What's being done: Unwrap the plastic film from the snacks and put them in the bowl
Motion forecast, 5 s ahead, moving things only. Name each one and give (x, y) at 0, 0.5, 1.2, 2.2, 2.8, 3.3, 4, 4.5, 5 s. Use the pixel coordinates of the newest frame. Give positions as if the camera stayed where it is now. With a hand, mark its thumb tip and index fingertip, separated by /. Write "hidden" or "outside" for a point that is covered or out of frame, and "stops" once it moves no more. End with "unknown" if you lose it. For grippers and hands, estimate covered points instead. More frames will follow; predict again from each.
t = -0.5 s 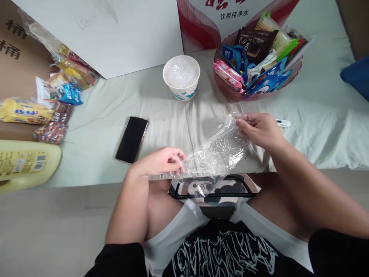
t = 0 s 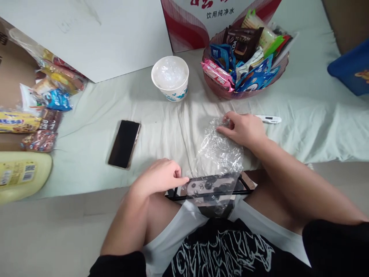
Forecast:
clear plastic film: (217, 160) (216, 164) (204, 155) (205, 158) (207, 144) (207, 127) (197, 99) hidden hidden
left hand: (186, 178)/(178, 182) (211, 157)/(198, 140) (196, 137)/(186, 142) (190, 145)/(186, 153) (184, 141)/(185, 140) (192, 134)/(188, 129) (162, 125)/(167, 122) (147, 130)/(151, 137) (160, 137)/(164, 141)
right hand: (218, 128)/(224, 124) (214, 127)/(221, 119) (226, 138)/(221, 111) (216, 139)/(223, 143) (224, 131)/(220, 133) (216, 134)/(220, 123) (196, 107)/(212, 109) (170, 91)/(173, 91) (106, 69)/(113, 72)

